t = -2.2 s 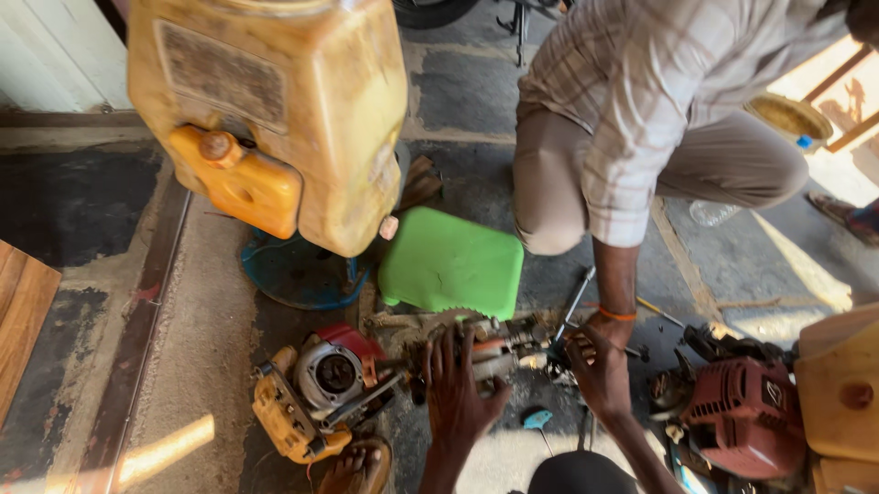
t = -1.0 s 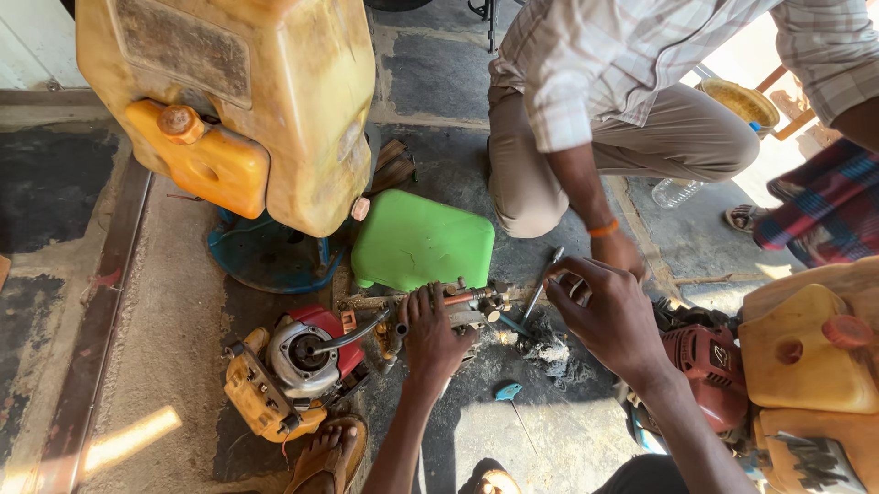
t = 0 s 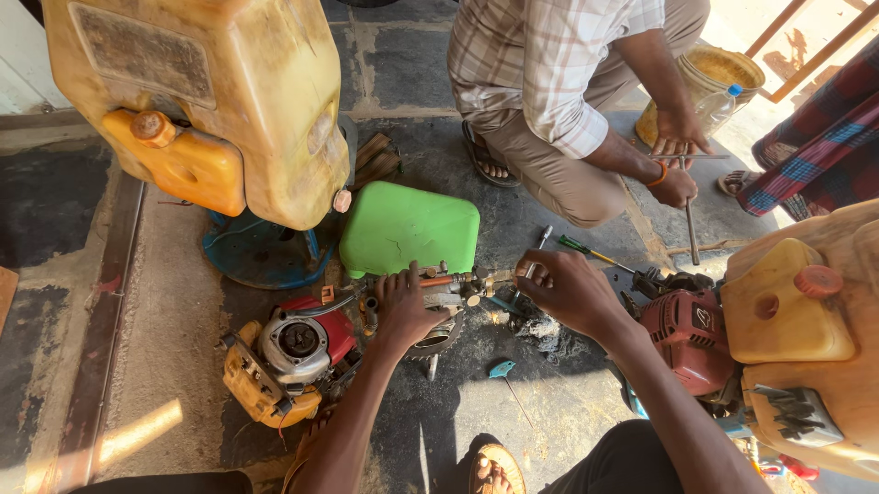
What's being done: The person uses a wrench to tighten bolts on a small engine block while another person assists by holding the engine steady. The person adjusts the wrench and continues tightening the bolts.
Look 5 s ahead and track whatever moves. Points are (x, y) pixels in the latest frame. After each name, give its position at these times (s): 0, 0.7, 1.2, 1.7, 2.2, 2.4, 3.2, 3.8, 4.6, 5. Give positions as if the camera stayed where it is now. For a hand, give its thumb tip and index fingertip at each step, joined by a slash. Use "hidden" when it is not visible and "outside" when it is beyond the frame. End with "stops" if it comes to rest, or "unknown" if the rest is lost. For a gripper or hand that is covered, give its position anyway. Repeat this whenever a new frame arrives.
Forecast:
metal pump engine block with sprocket: (439, 299) (431, 304) (434, 301) (433, 290) (440, 272) (441, 269) (446, 282) stops
left hand: (451, 318)/(411, 261) (389, 313)/(378, 294) (387, 320)/(386, 297) (382, 309)/(384, 285) (389, 292)/(402, 242) (382, 282)/(401, 243) (393, 309)/(417, 254) (387, 304)/(415, 255) (394, 316)/(417, 260) (392, 314)/(412, 252)
right hand: (520, 279)/(520, 270) (474, 315)/(452, 266) (474, 311)/(455, 282) (476, 295)/(465, 266) (477, 293)/(480, 254) (480, 298)/(476, 254) (483, 308)/(480, 264) (477, 312)/(476, 271) (491, 309)/(482, 271) (492, 308)/(478, 274)

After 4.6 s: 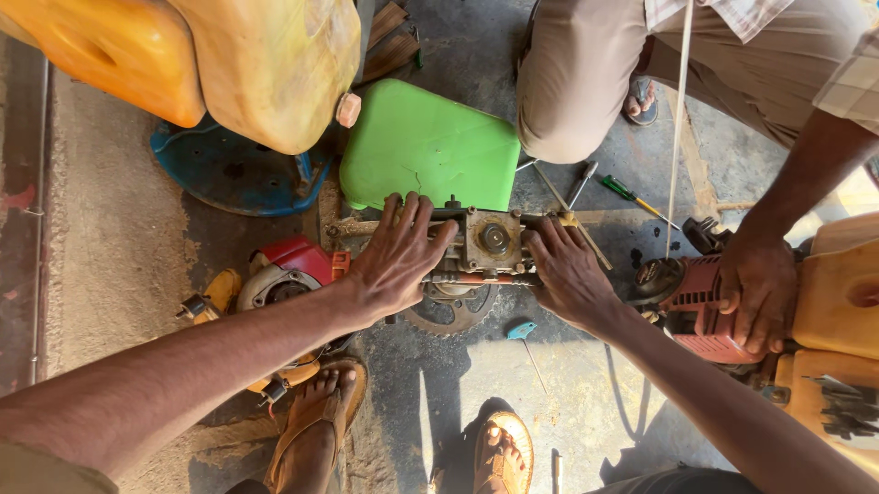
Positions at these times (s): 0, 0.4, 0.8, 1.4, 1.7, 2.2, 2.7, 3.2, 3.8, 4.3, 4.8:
long T-handle socket wrench: (556, 472) (556, 472) (556, 472) (556, 472) (556, 472) (556, 472) (556, 472) (611, 489) (675, 474) (824, 288) (701, 189)
left hand: (409, 285)/(450, 217) (408, 282)/(444, 205) (421, 296)/(438, 202) (422, 298)/(447, 200) (421, 295)/(450, 201) (413, 295)/(439, 203) (419, 295)/(449, 201) (420, 295)/(449, 204) (420, 295)/(453, 205) (425, 297)/(459, 205) (426, 298)/(460, 204)
right hand: (532, 287)/(529, 240) (531, 283)/(522, 242) (523, 275)/(515, 232) (521, 287)/(516, 222) (547, 260)/(544, 212) (663, 404)/(659, 394) outside outside (723, 477)/(723, 465) outside (808, 118)/(781, 148)

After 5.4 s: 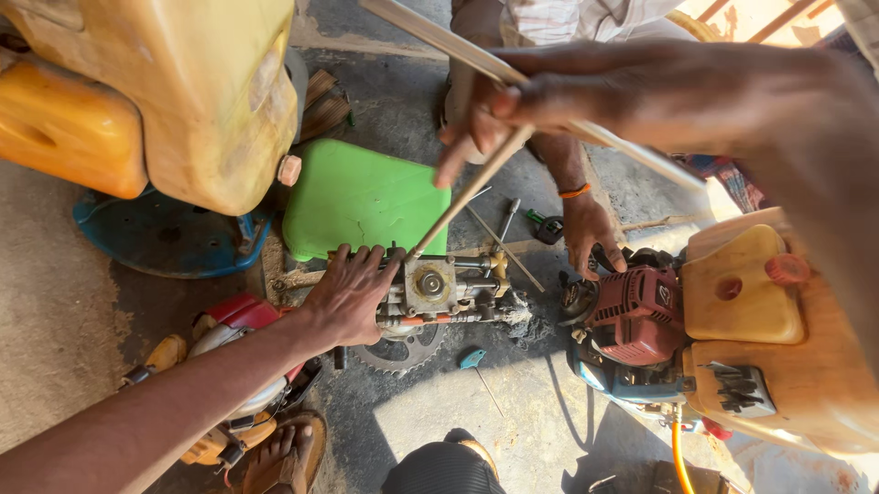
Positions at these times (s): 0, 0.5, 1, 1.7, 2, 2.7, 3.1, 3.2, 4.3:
long T-handle socket wrench: (497, 158) (461, 157) (459, 195) (456, 186) (450, 170) (459, 175) (457, 176) (455, 176) (472, 189)
left hand: (361, 329)/(391, 248) (366, 334)/(390, 250) (367, 337)/(392, 251) (371, 331)/(393, 245) (373, 329)/(395, 245) (384, 332)/(389, 247) stops
right hand: (510, 112)/(493, 142) (514, 43)/(486, 79) (486, 101)/(479, 86) (449, 93)/(495, 80) (423, 137)/(479, 72) (446, 143)/(485, 125) (450, 135)/(475, 126) (455, 136)/(475, 126) (475, 140)/(513, 133)

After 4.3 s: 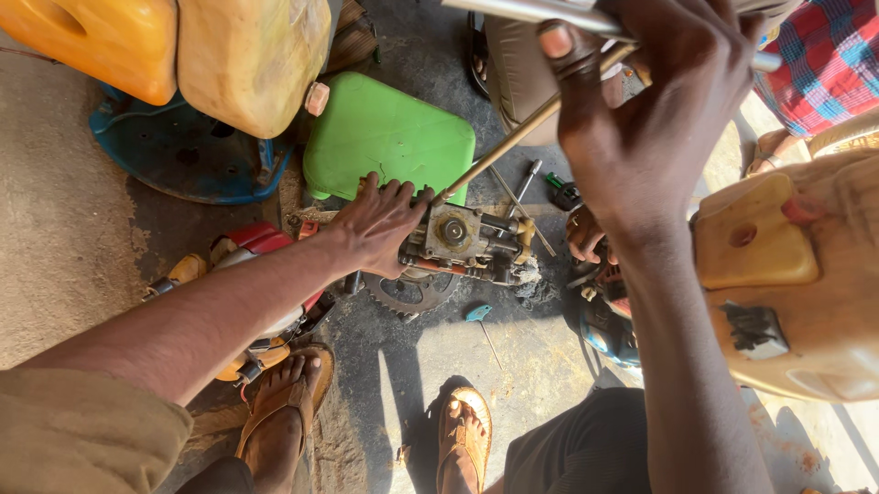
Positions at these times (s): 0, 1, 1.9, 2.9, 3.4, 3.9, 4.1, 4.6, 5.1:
metal pump engine block with sprocket: (448, 243) (453, 236) (455, 238) (459, 231) stops
long T-handle socket wrench: (538, 118) (531, 112) (540, 116) (514, 120) (542, 120) (554, 130) stops
left hand: (399, 276)/(420, 190) (407, 291)/(424, 186) (434, 275)/(425, 185) (437, 271)/(424, 183) (440, 272)/(418, 184) (435, 275)/(419, 180) stops
right hand: (579, 47)/(606, 52) (570, 81)/(587, 52) (578, 36)/(603, 35) (550, 61)/(587, 30) (628, 14)/outside (684, 54)/(656, 72) (680, 63)/(653, 99) (704, 46)/(663, 71) (675, 58)/(640, 77)

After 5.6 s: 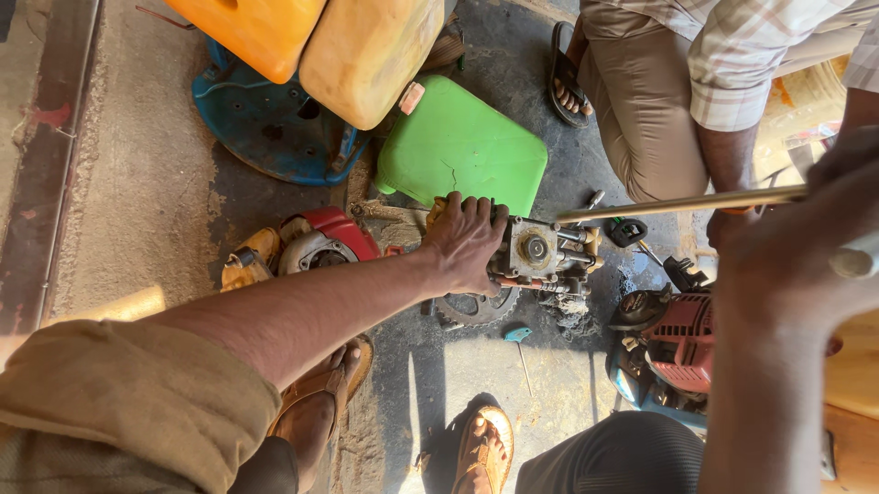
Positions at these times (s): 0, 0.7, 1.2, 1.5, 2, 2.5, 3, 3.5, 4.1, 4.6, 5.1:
metal pump engine block with sprocket: (525, 258) (524, 251) (524, 250) (522, 250) (521, 249) (520, 248) (517, 246) (510, 250) (510, 249) (513, 250) (502, 258)
long T-handle socket wrench: (714, 200) (673, 237) (683, 216) (684, 217) (665, 216) (677, 222) (691, 225) (676, 223) (664, 210) (663, 228) (660, 241)
left hand: (487, 300)/(493, 201) (488, 295)/(492, 198) (488, 294)/(491, 197) (488, 293)/(492, 196) (485, 293)/(490, 197) (485, 291)/(491, 195) (486, 292)/(490, 194) (476, 294)/(480, 199) (479, 295)/(483, 198) (480, 296)/(485, 197) (469, 302)/(482, 200)
right hand: outside/(824, 162) (830, 167)/(819, 201) (831, 163)/(816, 190) (841, 176)/(821, 194) (844, 182)/(808, 185) (801, 178)/(818, 142) (795, 168)/(775, 174) (820, 159)/(793, 192) (824, 217)/(769, 162) (810, 174)/(785, 149) (697, 227)/(700, 226)

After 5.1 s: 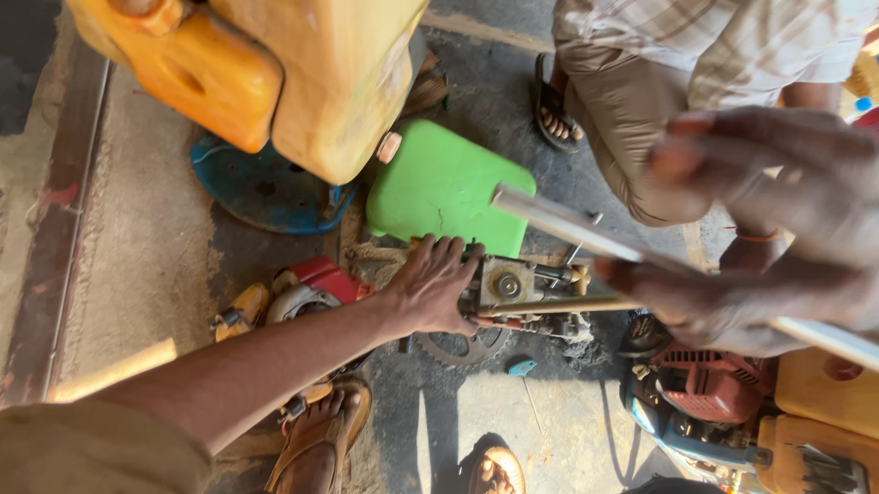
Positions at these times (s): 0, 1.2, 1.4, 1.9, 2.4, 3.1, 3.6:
long T-handle socket wrench: (604, 303) (615, 309) (619, 309) (625, 305) (675, 299) (727, 337) (716, 338)
left hand: (469, 341)/(473, 239) (466, 341)/(477, 241) (466, 342)/(483, 244) (463, 340)/(486, 247) stops
right hand: (639, 287)/(640, 288) (681, 286)/(687, 279) (666, 289)/(683, 277) (675, 269)/(706, 296) (774, 206)/(757, 204) outside/(862, 232) outside/(865, 263)

